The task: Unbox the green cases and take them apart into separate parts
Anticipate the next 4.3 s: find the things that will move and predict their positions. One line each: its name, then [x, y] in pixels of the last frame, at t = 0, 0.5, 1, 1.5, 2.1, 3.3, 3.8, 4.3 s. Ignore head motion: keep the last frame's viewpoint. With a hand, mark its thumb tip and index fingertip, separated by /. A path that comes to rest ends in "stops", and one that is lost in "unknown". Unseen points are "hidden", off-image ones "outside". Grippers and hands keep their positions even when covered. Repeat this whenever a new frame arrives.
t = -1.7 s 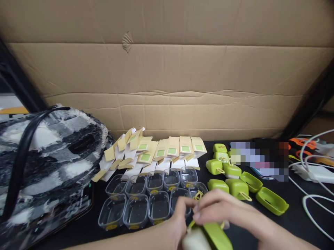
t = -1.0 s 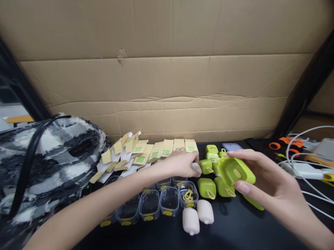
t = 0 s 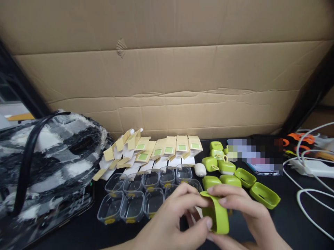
green plastic case shell: [216, 212] [203, 198] [202, 213] [212, 223] [254, 177] [285, 190] stops
green plastic case shell: [211, 183] [211, 183] [211, 183] [211, 183] [211, 183] [211, 183] [216, 181] [210, 218]
yellow hanging loop: [226, 190] [216, 197] [209, 208] [202, 219] hidden hidden hidden hidden
yellow hanging loop: [216, 192] [216, 192] [216, 192] [216, 192] [216, 192] [216, 192] [222, 183] [220, 209]
left hand: [209, 226]/[218, 221] [195, 206]/[207, 207] [201, 221]/[212, 226] [199, 215]/[206, 223] [186, 191]/[190, 186] [182, 191]/[188, 185] [186, 193]/[195, 176] [221, 249]/[212, 196]
right hand: [213, 225]/[219, 203] [213, 198]/[212, 199] [206, 214]/[212, 220] [214, 234]/[211, 184] [256, 180]/[259, 173] [229, 193]/[210, 178] [222, 191]/[212, 172] [212, 242]/[203, 197]

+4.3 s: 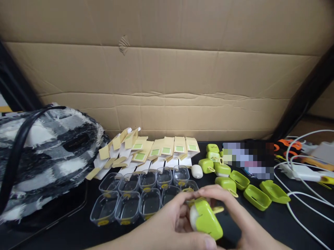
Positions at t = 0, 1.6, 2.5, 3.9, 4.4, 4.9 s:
green plastic case shell: [207, 219] [218, 236] [241, 184] [217, 204] [219, 218] [219, 218]
off-white rounded insert: [194, 218] [195, 245] [208, 191] hidden [203, 188] [203, 188]
yellow hanging loop: [218, 210] hidden [245, 172] [203, 193] [213, 212] [213, 209]
left hand: outside/[209, 198] [201, 225]/[195, 213] [207, 186]/[209, 183] [201, 203]/[211, 192] [204, 208]/[209, 214] [208, 213]/[210, 213]
right hand: [208, 243]/[202, 198] outside/[220, 221] [225, 187]/[230, 167] [220, 214]/[217, 190] [221, 223]/[211, 202] [215, 225]/[211, 199]

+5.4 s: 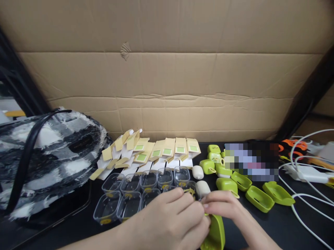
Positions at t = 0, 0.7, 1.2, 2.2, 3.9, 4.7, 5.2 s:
green plastic case shell: [214, 233] [234, 186] [225, 206] stops
green plastic case shell: [227, 185] [227, 185] [227, 185] [234, 175] [200, 239] [256, 167] [260, 173]
pale pink rounded insert: hidden hidden hidden hidden [194, 245] [214, 185] hidden
yellow hanging loop: [235, 194] hidden hidden [246, 182] hidden [251, 168] [248, 170]
left hand: [203, 219]/[200, 221] [185, 190]/[186, 184] [185, 187]/[189, 177] [187, 189]/[193, 179] outside/[217, 229] [229, 203]/[220, 174] [237, 194]/[233, 185]
right hand: [210, 243]/[202, 212] [236, 195]/[228, 173] [235, 214]/[211, 189] [237, 184]/[229, 168] outside/[187, 216] [248, 175]/[255, 146] [244, 176]/[251, 145]

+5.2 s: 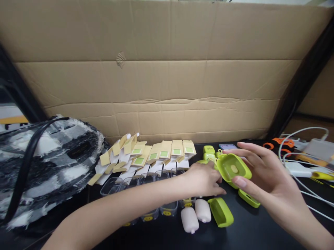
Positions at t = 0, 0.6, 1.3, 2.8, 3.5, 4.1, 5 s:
green plastic case shell: [234, 169] [201, 192] [193, 203] [223, 180] [226, 189] [224, 190] [224, 190]
green plastic case shell: [201, 167] [201, 167] [201, 167] [201, 167] [201, 167] [200, 165] [189, 208]
yellow hanging loop: [234, 169] [213, 194] [204, 202] hidden hidden hidden hidden
yellow hanging loop: [205, 170] [205, 170] [205, 170] [205, 170] [205, 170] [205, 178] [203, 196]
left hand: [229, 191]/[226, 183] [199, 193]/[204, 196] [195, 207]/[202, 214] [181, 191]/[185, 184] [179, 186]/[183, 175] [176, 183]/[181, 173] [194, 194]/[199, 210]
right hand: [232, 174]/[237, 146] [207, 209]/[206, 181] [211, 209]/[210, 213] [224, 188]/[220, 170] [223, 194]/[222, 181] [202, 170]/[198, 164] [203, 224]/[191, 193]

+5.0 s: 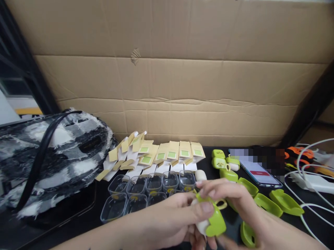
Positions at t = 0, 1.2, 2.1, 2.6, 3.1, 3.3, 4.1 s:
green plastic case shell: [213, 217] [220, 230] [273, 149] [241, 164] [218, 194] [212, 188] [215, 206]
pale pink rounded insert: [201, 221] [206, 236] [216, 175] [214, 173] stops
yellow hanging loop: [222, 204] hidden [270, 151] [250, 173] [230, 194] [224, 187] hidden
left hand: [215, 201]/[216, 218] outside/[227, 209] [228, 189]/[218, 173] unknown
right hand: [220, 234]/[209, 199] outside/[193, 231] [254, 160]/[258, 136] [233, 172]/[229, 152] [218, 211]/[217, 178] [223, 195]/[218, 184] [213, 214]/[204, 187]

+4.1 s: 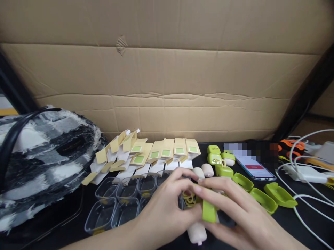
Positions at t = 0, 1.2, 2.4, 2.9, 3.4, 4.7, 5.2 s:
green plastic case shell: [209, 208] [205, 157] [198, 162] stops
green plastic case shell: [224, 172] [224, 172] [224, 172] [216, 180] [200, 198] [221, 216] [239, 159]
off-white rounded insert: hidden hidden hidden hidden [189, 193] [203, 228] [232, 213]
yellow hanging loop: hidden hidden hidden hidden [211, 188] hidden [237, 157]
left hand: [201, 202]/[205, 203] [190, 196]/[195, 186] unknown
right hand: [207, 217]/[197, 189] [202, 157]/[206, 156] [215, 158]/[224, 157] unknown

